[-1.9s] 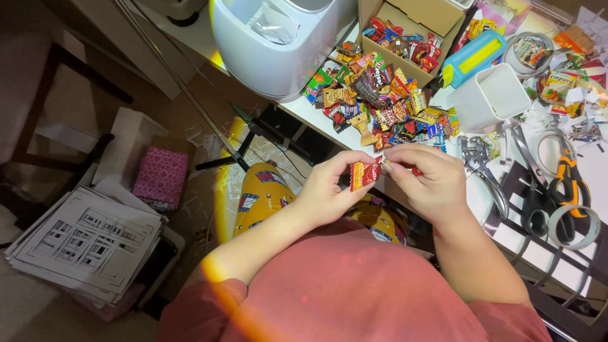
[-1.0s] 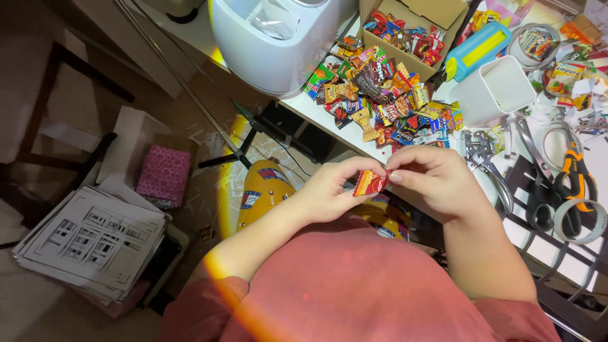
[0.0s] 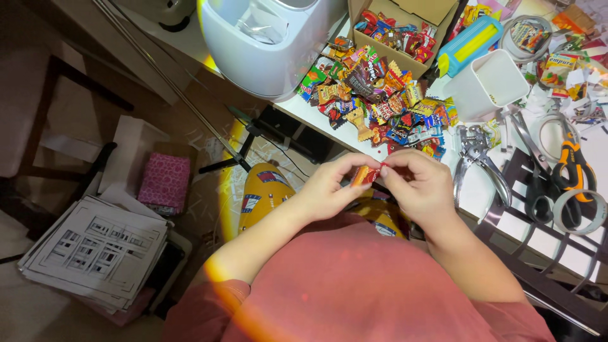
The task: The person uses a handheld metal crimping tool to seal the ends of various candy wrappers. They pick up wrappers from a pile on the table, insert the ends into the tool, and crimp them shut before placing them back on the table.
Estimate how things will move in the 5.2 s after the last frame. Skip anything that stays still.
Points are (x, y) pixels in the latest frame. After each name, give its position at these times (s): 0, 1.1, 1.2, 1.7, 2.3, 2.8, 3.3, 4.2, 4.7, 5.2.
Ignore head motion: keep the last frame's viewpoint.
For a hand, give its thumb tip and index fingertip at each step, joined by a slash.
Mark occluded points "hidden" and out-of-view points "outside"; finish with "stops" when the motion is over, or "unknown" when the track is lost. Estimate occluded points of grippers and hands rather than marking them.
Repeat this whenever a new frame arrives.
red candy wrapper: (366, 176) (360, 148) (353, 144) (355, 119) (355, 127) (360, 129) (359, 133) (362, 135) (382, 109) (401, 133)
metal crimping pliers: (477, 160) (478, 152) (480, 158) (405, 190) (383, 192) (385, 193) (384, 194) (388, 195) (393, 178) (387, 174)
left hand: (370, 182)/(379, 160) (365, 158)/(365, 151) (357, 153)/(360, 141) (359, 131)/(367, 114) (359, 141)/(366, 122) (362, 143)/(373, 129) (362, 149)/(375, 132) (364, 146)/(374, 133) (386, 187)/(396, 174) (406, 200)/(393, 179)
right hand: (382, 168)/(384, 165) (452, 180)/(499, 151) (463, 185)/(506, 155) (463, 243)/(377, 190) (441, 246)/(367, 195) (446, 245)/(375, 197) (447, 241)/(374, 200) (447, 238)/(383, 207) (416, 228)/(408, 177) (372, 207)/(365, 178)

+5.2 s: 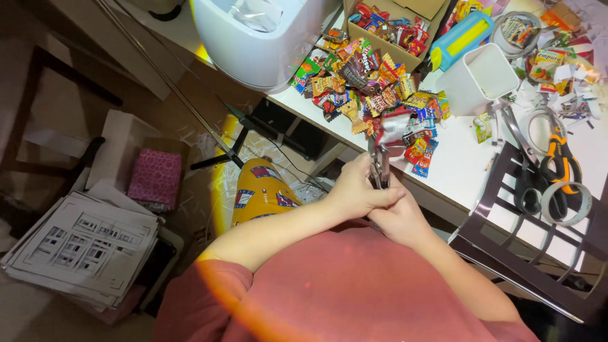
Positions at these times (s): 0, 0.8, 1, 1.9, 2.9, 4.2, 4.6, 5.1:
red candy wrapper: (394, 126) (407, 124) (411, 113) (430, 85) hidden hidden hidden hidden
metal crimping pliers: (380, 167) (389, 165) (400, 168) (484, 163) (473, 156) (473, 156) (473, 156) (469, 152)
yellow-green candy wrapper: (483, 127) (483, 127) (483, 127) (483, 127) (487, 123) (414, 171) (392, 157) (377, 146)
left hand: (399, 192)/(387, 173) (403, 195)/(400, 179) (408, 163)/(402, 147) (436, 101)/(425, 67) (401, 131)/(401, 104) (408, 184)/(417, 153) (388, 158)/(395, 138) (368, 138)/(386, 133)
right hand: (365, 200)/(359, 171) (363, 206)/(363, 178) (377, 220)/(373, 194) (461, 199)/(507, 161) (474, 127)/(494, 117) (410, 189)/(406, 185) (429, 174)/(455, 162) (445, 176)/(487, 154)

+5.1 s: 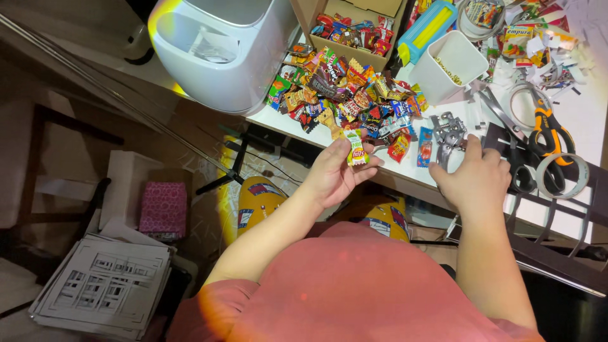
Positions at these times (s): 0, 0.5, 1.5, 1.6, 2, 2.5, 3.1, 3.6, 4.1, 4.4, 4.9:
metal crimping pliers: (449, 139) (478, 152) (367, 193) (370, 195) (371, 201) (368, 197) (367, 195) (364, 195) stops
yellow-green candy wrapper: (354, 148) (352, 149) (340, 137) (338, 140) (353, 159) (352, 160) (350, 159) (345, 155) stops
left hand: (346, 142)/(364, 134) (346, 140)/(366, 150) (333, 134)/(348, 124) (331, 132)/(344, 127) (356, 146)/(368, 145) (356, 150)/(365, 151) (354, 152)/(356, 157) stops
right hand: (432, 165)/(470, 137) (482, 174)/(484, 148) (402, 236)/(345, 185) (406, 240)/(348, 189) (414, 240)/(348, 194) (408, 233)/(351, 209) (405, 227)/(351, 204) (410, 224)/(350, 205) (409, 225)/(350, 203) (405, 227)/(351, 206) (393, 229)/(350, 202)

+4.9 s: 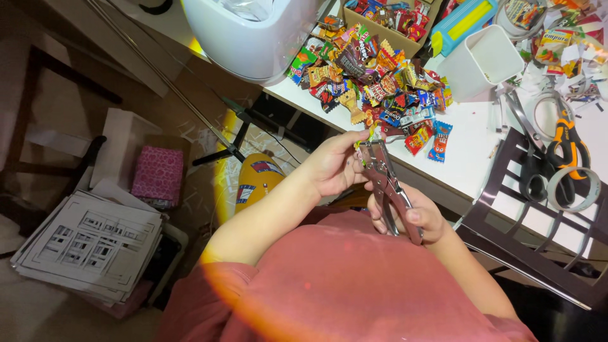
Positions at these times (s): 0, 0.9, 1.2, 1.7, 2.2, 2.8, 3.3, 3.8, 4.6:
metal crimping pliers: (384, 181) (393, 191) (390, 195) (423, 179) (472, 135) stops
yellow-green candy wrapper: (369, 139) (375, 151) (375, 155) (359, 140) (364, 139) (357, 137) (347, 140) (352, 143) (341, 148)
left hand: (375, 133)/(375, 145) (375, 146)/(378, 144) (376, 153)/(381, 152) (358, 144)/(365, 125) (362, 151)/(364, 117) (357, 148)/(358, 120) (346, 150)/(345, 122) (353, 153)/(354, 128) (346, 158)/(342, 134)
right hand: (409, 220)/(366, 187) (423, 234)/(363, 189) (410, 236)/(361, 193) (425, 214)/(407, 177) (452, 154)/(484, 137) (467, 126)/(490, 110) (502, 54)/(504, 63) (475, 75)/(479, 71) (467, 75)/(477, 74)

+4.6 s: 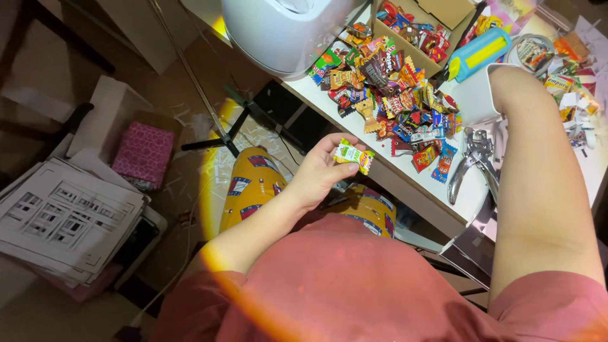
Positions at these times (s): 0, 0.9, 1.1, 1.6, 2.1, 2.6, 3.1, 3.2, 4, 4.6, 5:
yellow-green candy wrapper: (353, 156) (374, 145) (374, 147) (376, 156) (377, 164) (378, 174) (377, 193) (378, 196) (380, 197) (376, 186) (371, 192)
left hand: (358, 166)/(356, 142) (378, 155)/(375, 135) (377, 155)/(374, 136) (382, 163)/(378, 144) (380, 173)/(381, 152) (382, 184)/(389, 163) (378, 202)/(391, 187) (380, 205)/(393, 189) (391, 210)/(387, 186) (381, 189)/(380, 186) (380, 193)/(379, 194)
right hand: (476, 105)/(484, 107) (397, 164)/(399, 171) (400, 166)/(400, 167) (394, 165)/(397, 165) (401, 166)/(401, 168) (397, 169)/(397, 171) (393, 191)/(394, 187) (392, 195)/(393, 191) (397, 195)/(396, 194) (388, 200)/(390, 198) (385, 205)/(389, 202)

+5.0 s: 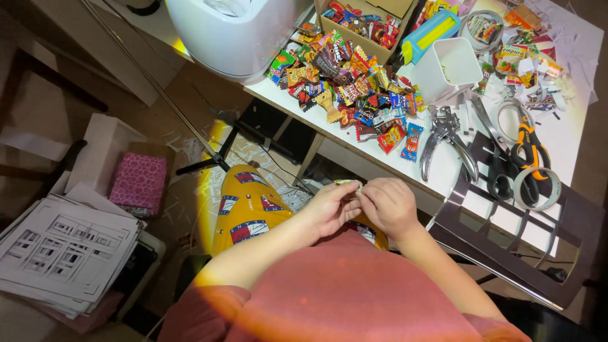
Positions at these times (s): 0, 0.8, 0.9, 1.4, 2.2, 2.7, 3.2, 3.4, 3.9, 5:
metal crimping pliers: (445, 137) (440, 133) (441, 132) (455, 141) (391, 179) (360, 202) (358, 201) (358, 201) (357, 202) (352, 204)
yellow-green candy wrapper: (347, 183) (336, 180) (336, 180) (336, 178) (334, 162) (324, 156) stops
left hand: (358, 184)/(359, 186) (343, 181)/(345, 177) (343, 181)/(344, 178) (342, 180)/(344, 177) (341, 163)/(344, 159) (331, 156)/(335, 152) (333, 157)/(336, 152) (332, 158)/(336, 154) (335, 163)/(336, 156) (330, 165)/(334, 159)
right hand: (359, 192)/(362, 189) (408, 162)/(449, 136) (411, 164)/(450, 136) (444, 159)/(473, 130) (435, 222)/(366, 176) (397, 227)/(341, 213) (393, 224)/(339, 214) (395, 225)/(342, 213) (391, 224)/(340, 210) (379, 230)/(337, 206)

